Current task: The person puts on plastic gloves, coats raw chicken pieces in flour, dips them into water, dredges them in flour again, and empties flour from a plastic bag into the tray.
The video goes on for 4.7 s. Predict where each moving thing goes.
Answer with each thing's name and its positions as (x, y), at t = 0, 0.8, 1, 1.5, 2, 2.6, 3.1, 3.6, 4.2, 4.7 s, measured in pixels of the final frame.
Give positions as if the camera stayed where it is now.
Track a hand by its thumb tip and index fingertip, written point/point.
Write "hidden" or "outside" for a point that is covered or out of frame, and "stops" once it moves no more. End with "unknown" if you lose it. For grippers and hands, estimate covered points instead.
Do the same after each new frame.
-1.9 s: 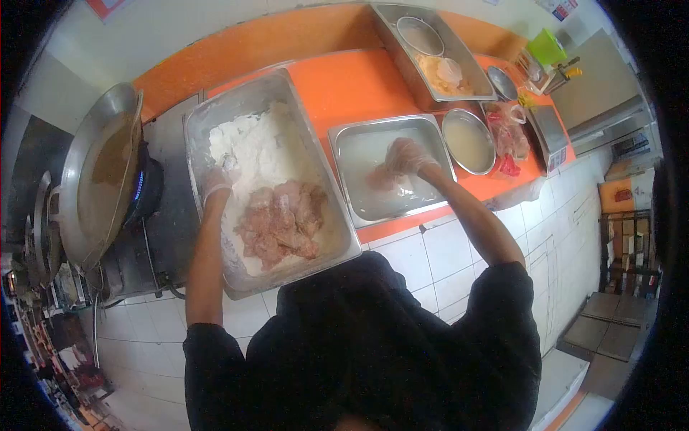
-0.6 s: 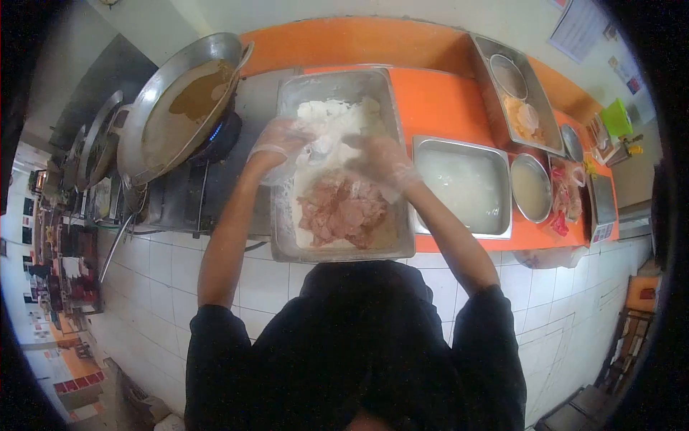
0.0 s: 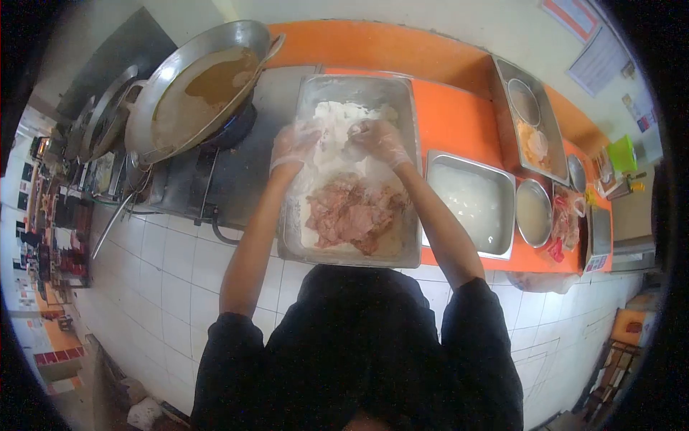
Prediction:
raw chicken piece: (360, 135) (465, 217) (465, 225) (472, 219) (433, 194) (369, 156) stops
left hand: (318, 135)/(307, 129) (343, 234)/(333, 233) (340, 234)/(331, 232) (340, 221)/(332, 225) (339, 228)/(327, 229) (336, 191)/(342, 189) (347, 177)/(342, 178) (353, 130)/(339, 130) (334, 122)/(328, 138) (310, 145)/(321, 147)
right hand: (352, 137)/(357, 135) (471, 216)/(472, 218) (463, 229)/(463, 230) (492, 209)/(492, 207) (450, 173)/(452, 163) (336, 221)/(347, 178) (335, 235)/(333, 207) (395, 124)/(390, 101) (324, 164)/(341, 115) (315, 163)/(332, 117)

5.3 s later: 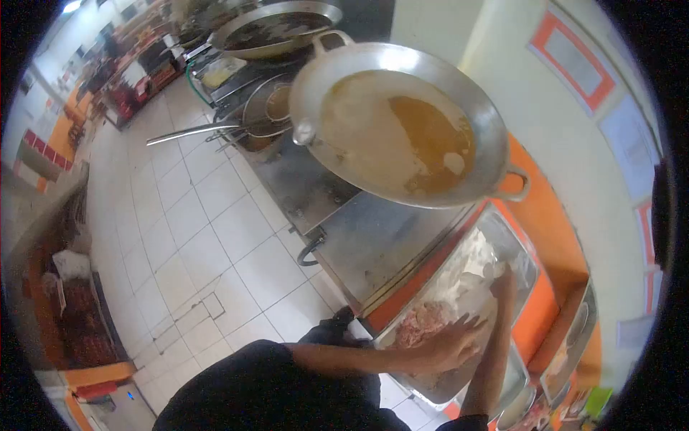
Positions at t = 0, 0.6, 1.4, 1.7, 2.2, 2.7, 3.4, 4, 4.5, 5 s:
clear plastic bag of flour: hidden hidden (570, 424) (570, 424) (570, 429) (571, 423) hidden outside (478, 411) (441, 413)
left hand: (475, 343)/(488, 315) (321, 321)/(320, 305) outside outside unknown
right hand: (494, 278)/(504, 263) (500, 265)/(499, 257) outside outside outside outside unknown

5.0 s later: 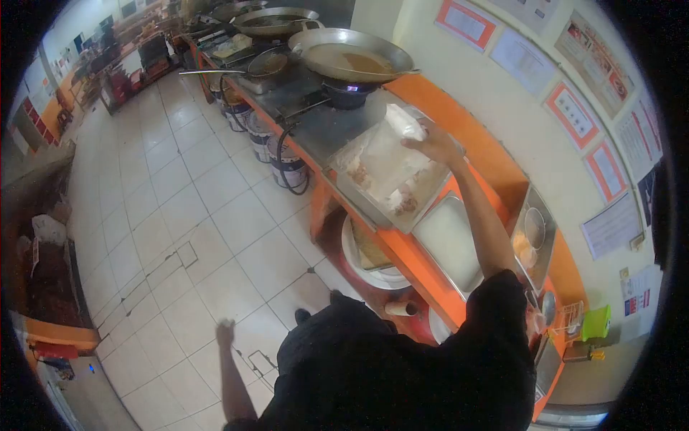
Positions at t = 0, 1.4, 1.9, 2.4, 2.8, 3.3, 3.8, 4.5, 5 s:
clear plastic bag of flour: (392, 159) (414, 168) (404, 158) (415, 162) (417, 159) (411, 145) (403, 135) (418, 161) (427, 167)
left hand: (236, 322)/(230, 323) (422, 137)/(419, 131) (377, 175)/(378, 161) (374, 145)/(380, 136) (386, 137)/(392, 128) (367, 146)/(368, 139) (364, 138)/(367, 131) (389, 141)/(400, 136) (397, 153)/(408, 132)
right hand: (405, 142)/(414, 125) (435, 150)/(434, 142) (440, 129)/(434, 128) (464, 152)/(455, 149) (466, 157)/(458, 152) (456, 131)/(449, 122) (446, 116)/(439, 109) (467, 166)/(463, 157) (468, 184)/(467, 173)

